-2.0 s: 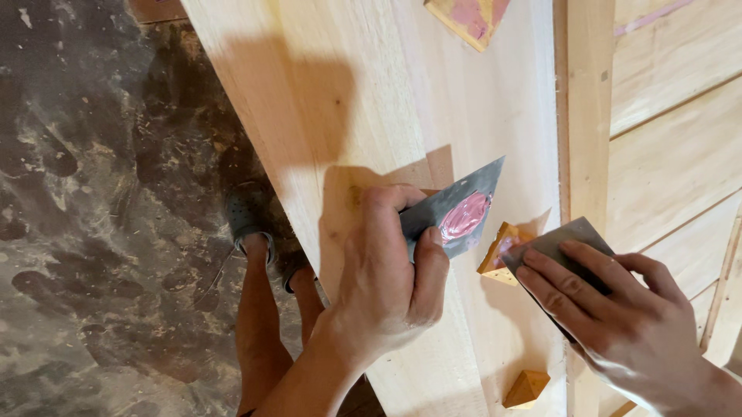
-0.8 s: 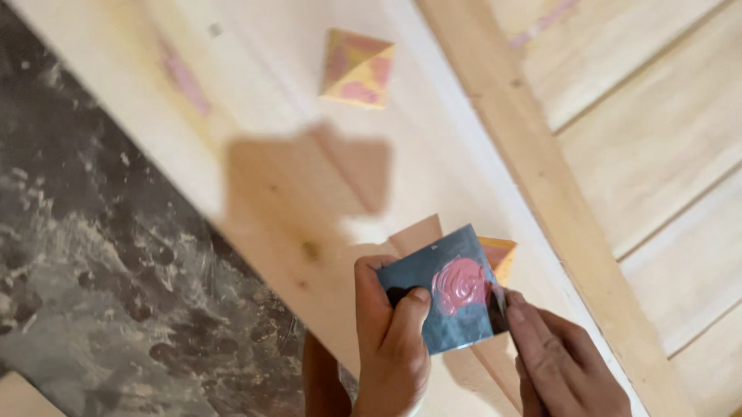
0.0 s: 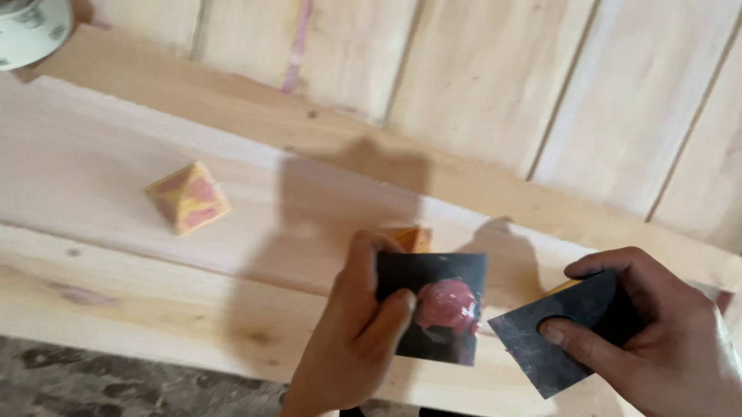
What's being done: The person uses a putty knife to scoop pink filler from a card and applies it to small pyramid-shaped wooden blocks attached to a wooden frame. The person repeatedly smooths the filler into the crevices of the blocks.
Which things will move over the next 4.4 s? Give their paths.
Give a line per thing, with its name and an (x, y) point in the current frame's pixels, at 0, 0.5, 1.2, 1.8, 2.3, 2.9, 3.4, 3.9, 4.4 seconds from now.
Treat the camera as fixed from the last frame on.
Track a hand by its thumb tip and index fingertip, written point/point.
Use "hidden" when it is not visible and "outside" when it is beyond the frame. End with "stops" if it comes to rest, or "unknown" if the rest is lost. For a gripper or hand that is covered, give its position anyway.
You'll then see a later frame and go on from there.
dark metal card with a blob of pink filler: (429, 306) (324, 337) (374, 164) (372, 122) (374, 120) (377, 123) (377, 120) (389, 196) (402, 208)
plain dark metal putty scraper: (565, 332) (456, 385) (450, 330) (428, 283) (434, 279) (436, 291) (417, 293) (373, 337) (365, 401)
left hand: (398, 291)/(397, 260) (305, 314)/(301, 285) (358, 153)/(361, 129) (353, 102)/(367, 76) (355, 102)/(370, 81) (358, 103)/(371, 84) (359, 99)/(372, 82) (375, 174)/(384, 159) (389, 185)/(399, 170)
right hand: (558, 334)/(575, 281) (439, 381)/(470, 338) (450, 344)/(455, 299) (431, 301)/(436, 258) (432, 299)/(434, 257) (428, 308)/(433, 264) (415, 309)/(422, 268) (377, 348)/(395, 318) (362, 406)/(384, 383)

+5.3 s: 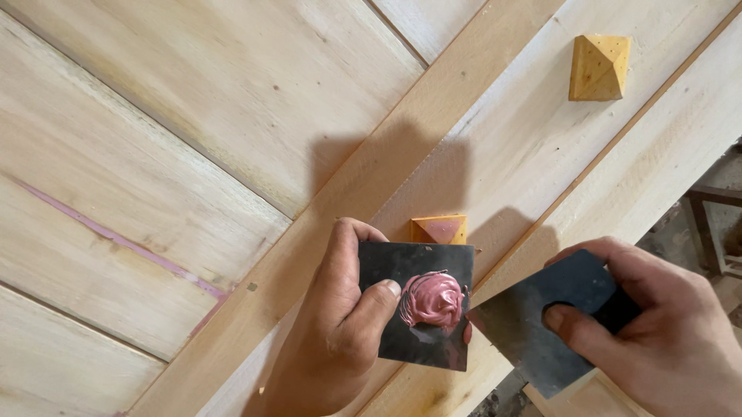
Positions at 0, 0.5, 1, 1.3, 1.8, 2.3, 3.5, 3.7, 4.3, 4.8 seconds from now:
dark metal card with a blob of pink filler: (414, 302) (378, 256) (338, 235) (339, 236) (344, 238) (341, 243) stops
plain dark metal putty scraper: (553, 321) (539, 335) (506, 283) (498, 281) (506, 298) (502, 287) (500, 309) (486, 293) (520, 300) (483, 291)
left hand: (386, 284)/(382, 250) (352, 249)/(346, 223) (315, 242)/(303, 216) (315, 243)/(304, 216) (321, 245)/(311, 218) stops
right hand: (555, 318)/(559, 273) (541, 354)/(559, 324) (504, 299)/(496, 242) (497, 297)/(490, 248) (498, 297)/(506, 261) (496, 287)/(498, 246) (495, 315)/(496, 267) (479, 297)/(483, 247) (512, 309)/(513, 259) (478, 308)/(476, 252)

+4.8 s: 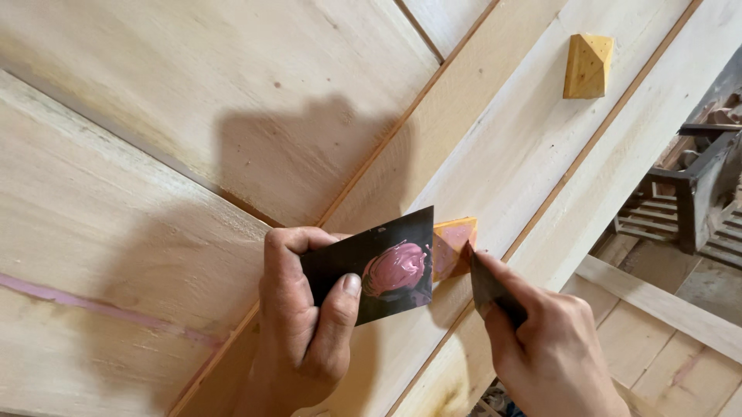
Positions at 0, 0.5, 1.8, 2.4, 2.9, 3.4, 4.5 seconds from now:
dark metal card with a blob of pink filler: (370, 269) (393, 298) (663, 126) (528, 28) (548, 32) stops
plain dark metal putty scraper: (495, 292) (507, 331) (682, 178) (673, 104) (649, 55) (634, 77) (649, 73)
left hand: (344, 277)/(329, 242) (365, 294)/(352, 263) (643, 108)/(625, 82) (516, 30)/(490, 2) (523, 36)/(509, 15) (524, 36)/(516, 9) (523, 39)/(515, 16)
right hand: (493, 309)/(483, 252) (512, 341)/(498, 284) (672, 178)/(667, 130) (675, 117)/(682, 101) (660, 69)/(634, 27) (663, 93)/(610, 69) (641, 95)/(619, 63)

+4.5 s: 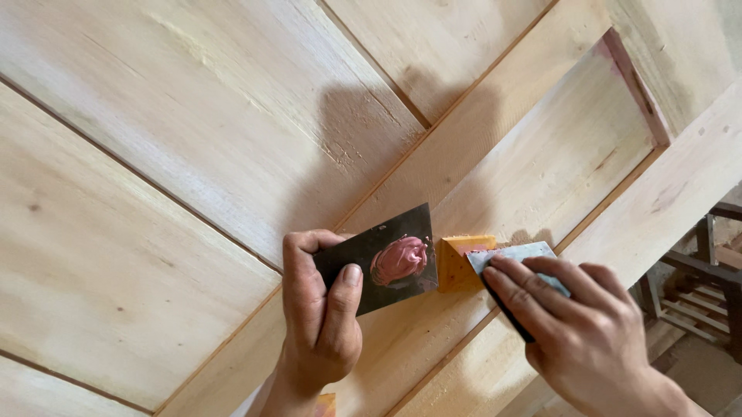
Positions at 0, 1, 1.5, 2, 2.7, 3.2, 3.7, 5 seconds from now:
dark metal card with a blob of pink filler: (377, 262) (382, 305) (446, 308) (522, 318) (491, 386) (502, 369) (415, 385) (429, 406)
plain dark metal putty scraper: (522, 281) (521, 326) (607, 262) (627, 268) (626, 237) (634, 263) (558, 190) (507, 228)
left hand: (347, 268)/(343, 245) (344, 304)/(339, 284) (408, 326)/(389, 302) (484, 329)/(464, 304) (446, 383)/(433, 371) (454, 365)/(441, 351) (400, 395)/(376, 388) (406, 414)/(379, 390)
right hand: (518, 298)/(488, 267) (528, 338)/(510, 298) (607, 262)/(608, 220) (624, 261)/(575, 234) (630, 240)/(585, 189) (638, 269)/(593, 222) (576, 189)/(542, 183) (555, 235)/(479, 258)

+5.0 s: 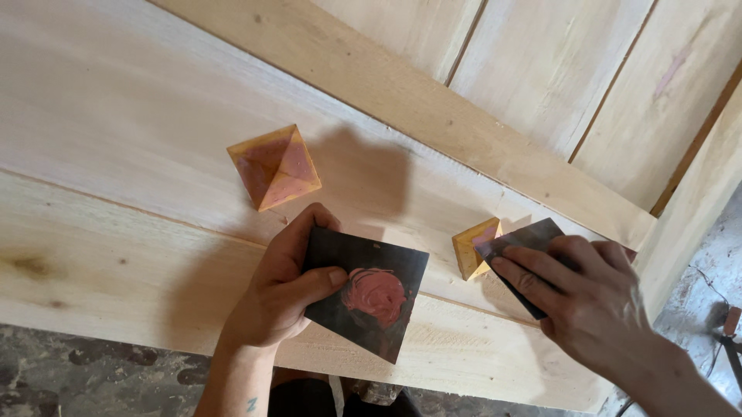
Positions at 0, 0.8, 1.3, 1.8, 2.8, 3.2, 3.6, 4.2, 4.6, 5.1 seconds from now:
dark metal card with a blob of pink filler: (363, 291) (367, 294) (410, 265) (465, 303) (441, 376) (396, 329) (380, 332) (366, 356) (375, 334) (374, 338)
plain dark metal putty scraper: (532, 262) (524, 261) (523, 311) (603, 337) (588, 302) (603, 296) (521, 253) (506, 251) (497, 256) (512, 250)
left hand: (339, 275)/(337, 239) (345, 280)/(342, 248) (389, 262)/(375, 242) (442, 301)/(431, 281) (420, 375)/(406, 356) (388, 338)/(366, 329) (382, 343)/(359, 347) (369, 360)/(351, 370) (379, 344)/(356, 343) (381, 345)/(358, 349)
right hand: (536, 301)/(499, 257) (540, 298)/(489, 242) (532, 326)/(535, 267) (598, 336)/(619, 317) (603, 298)/(622, 287) (631, 273)/(587, 274) (526, 271)/(496, 253) (512, 272)/(486, 260) (499, 277)/(479, 263) (518, 277)/(482, 266)

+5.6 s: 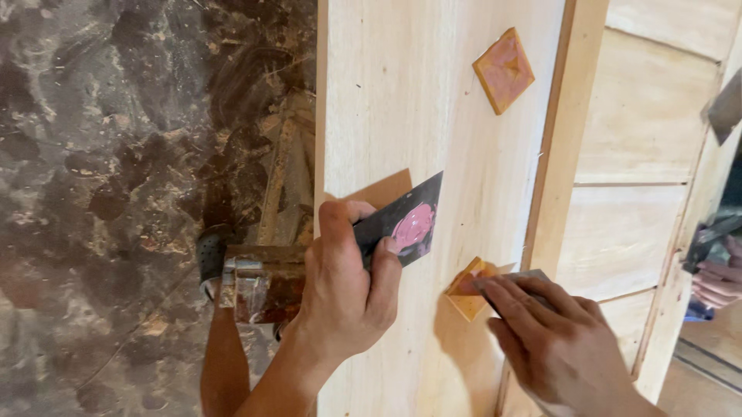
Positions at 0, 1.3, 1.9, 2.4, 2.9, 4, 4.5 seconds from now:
dark metal card with a blob of pink filler: (398, 226) (315, 263) (272, 289) (327, 308) (348, 354) (362, 370) (361, 370)
plain dark metal putty scraper: (522, 295) (470, 313) (427, 335) (452, 336) (540, 281) (520, 309) (525, 301)
left hand: (386, 237)/(370, 218) (279, 256)/(271, 228) (253, 279)/(236, 244) (318, 291)/(292, 251) (334, 377)/(305, 367) (362, 382)/(328, 377) (363, 388)/(332, 383)
right hand: (490, 326)/(481, 281) (462, 353)/(463, 295) (424, 362)/(419, 321) (448, 376)/(443, 341) (536, 318)/(519, 286) (500, 334)/(485, 307) (505, 325)/(493, 308)

